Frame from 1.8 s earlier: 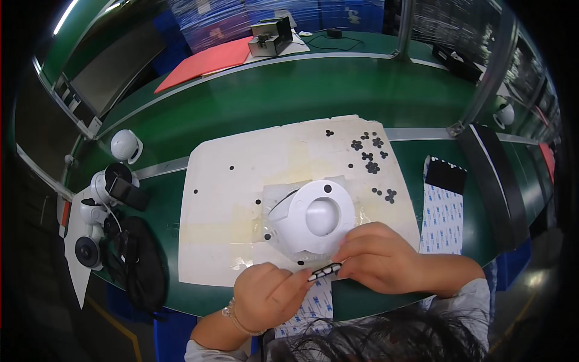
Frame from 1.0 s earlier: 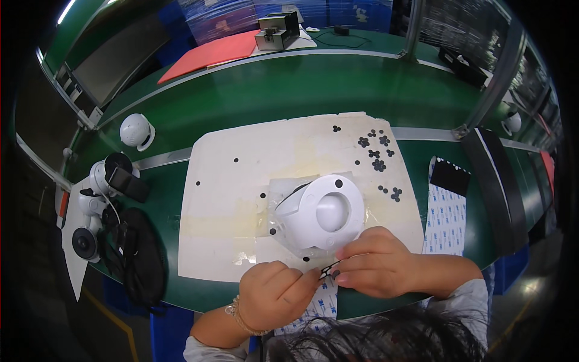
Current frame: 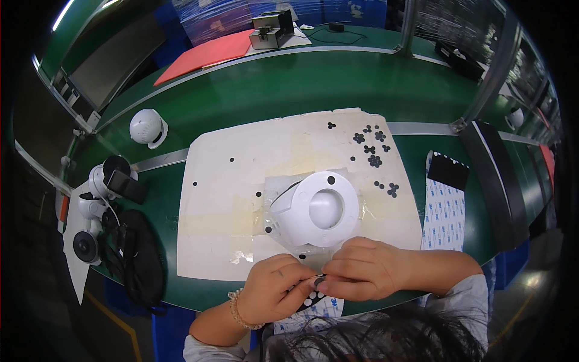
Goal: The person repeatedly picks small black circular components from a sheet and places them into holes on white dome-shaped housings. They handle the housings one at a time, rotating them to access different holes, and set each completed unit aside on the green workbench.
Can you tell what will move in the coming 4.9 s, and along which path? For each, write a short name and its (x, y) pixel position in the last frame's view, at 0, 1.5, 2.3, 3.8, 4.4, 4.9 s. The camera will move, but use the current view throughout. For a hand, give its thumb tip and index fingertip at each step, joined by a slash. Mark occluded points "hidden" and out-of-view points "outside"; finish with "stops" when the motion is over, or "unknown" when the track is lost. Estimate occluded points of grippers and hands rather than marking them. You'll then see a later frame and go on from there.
sheet of black adhesive dots: (317, 297) (317, 288) (318, 282) (317, 277) stops
left hand: (314, 281)/(313, 278) (316, 278)/(313, 270) (310, 270)/(308, 263) (306, 267)/(303, 263) stops
right hand: (337, 285)/(317, 284) (342, 274)/(331, 257) (340, 213)/(330, 172) (341, 233)/(334, 204) (338, 240)/(326, 212) (345, 255)/(329, 249)

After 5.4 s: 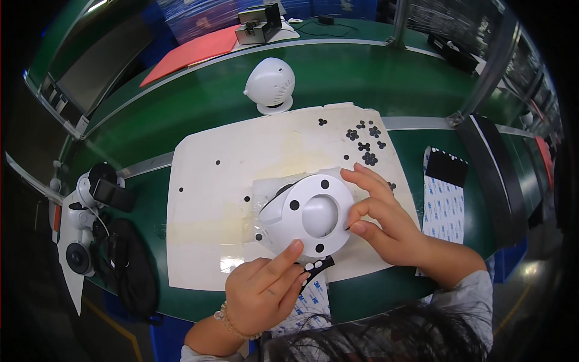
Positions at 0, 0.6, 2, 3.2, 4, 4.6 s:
white dome camera housing: (305, 219) (311, 217) (500, 99) stops
white dome camera housing: (271, 85) (271, 85) (340, 77) (303, 216) stops
right hand: (352, 228)/(353, 224) (353, 231)/(350, 222) (333, 116)/(337, 103) (349, 269)/(353, 230) (346, 277)/(337, 279) (331, 286)/(318, 254)

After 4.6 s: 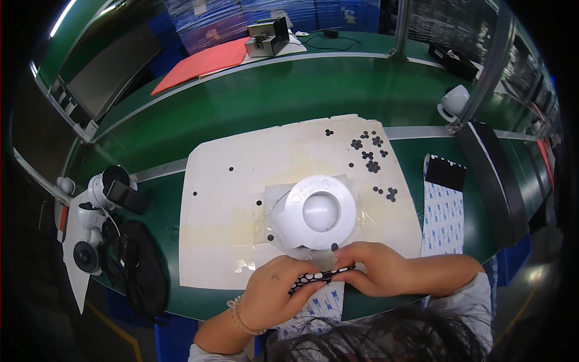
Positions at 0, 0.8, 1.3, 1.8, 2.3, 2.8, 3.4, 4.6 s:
white dome camera housing: (314, 214) (314, 214) (314, 214) (314, 214) (314, 214) (313, 219) (312, 219) (303, 222)
left hand: (320, 283)/(313, 269) (314, 280)/(313, 273) (315, 282)/(314, 276) (317, 285)/(318, 277) (313, 281)/(309, 273) (310, 281)/(308, 272) stops
right hand: (338, 281)/(326, 250) (345, 281)/(335, 266) (339, 284)/(327, 269) (339, 279)/(336, 263) (350, 239)/(342, 210) (343, 193)/(344, 131) (340, 199)/(340, 161) (315, 211)/(302, 175)

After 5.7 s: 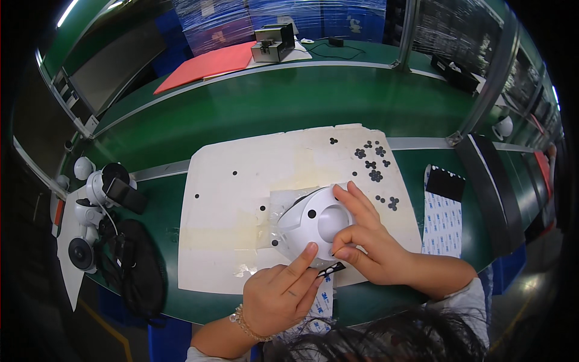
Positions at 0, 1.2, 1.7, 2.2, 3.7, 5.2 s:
white dome camera housing: (317, 224) (325, 223) (326, 221) (327, 224) (332, 220) (370, 99)
right hand: (338, 253)/(338, 251) (344, 283)/(333, 253) (344, 282)/(340, 260) (348, 280)/(339, 274) (357, 243)/(354, 237) (377, 127)/(373, 121)

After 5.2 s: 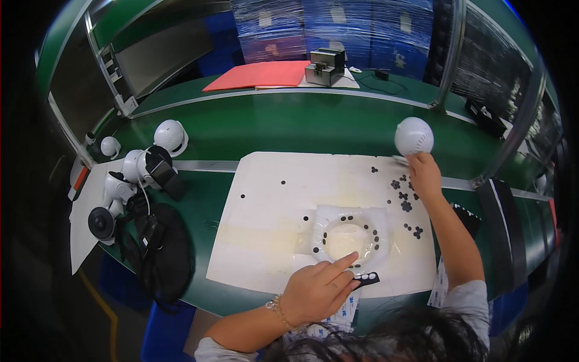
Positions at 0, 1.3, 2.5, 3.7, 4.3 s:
white dome camera housing: (413, 138) (488, 159) stops
left hand: (353, 285)/(349, 277) (344, 282)/(342, 269) (343, 280)/(343, 273) stops
right hand: (413, 163)/(410, 157) (362, 279)/(356, 257) (361, 279)/(358, 254) (358, 274)/(354, 255) (357, 275)/(352, 258)

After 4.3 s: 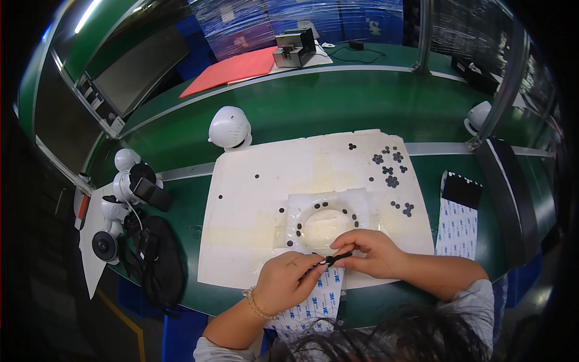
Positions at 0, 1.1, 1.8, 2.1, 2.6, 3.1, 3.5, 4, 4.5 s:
white dome camera housing: (230, 129) (230, 129) (285, 119) (312, 101) (327, 224) (330, 219) stops
sheet of black adhesive dots: (326, 281) (328, 280) (341, 271) (340, 274) (336, 284) (331, 287) (331, 289) (330, 291) (329, 298)
left hand: (323, 269)/(320, 261) (323, 269)/(320, 261) (334, 272)/(333, 264) (336, 273)/(334, 265) (332, 277)/(330, 271) (324, 279)/(323, 271) (321, 282)/(320, 274) (322, 282)/(322, 275) (322, 287)/(324, 277)
right hand: (339, 265)/(332, 247) (340, 268)/(333, 248) (268, 154)/(282, 137) (304, 115)/(311, 108) (348, 195)/(345, 191) (358, 276)/(354, 267) (358, 277)/(355, 269) (351, 281)/(336, 270) (347, 289)/(322, 281)

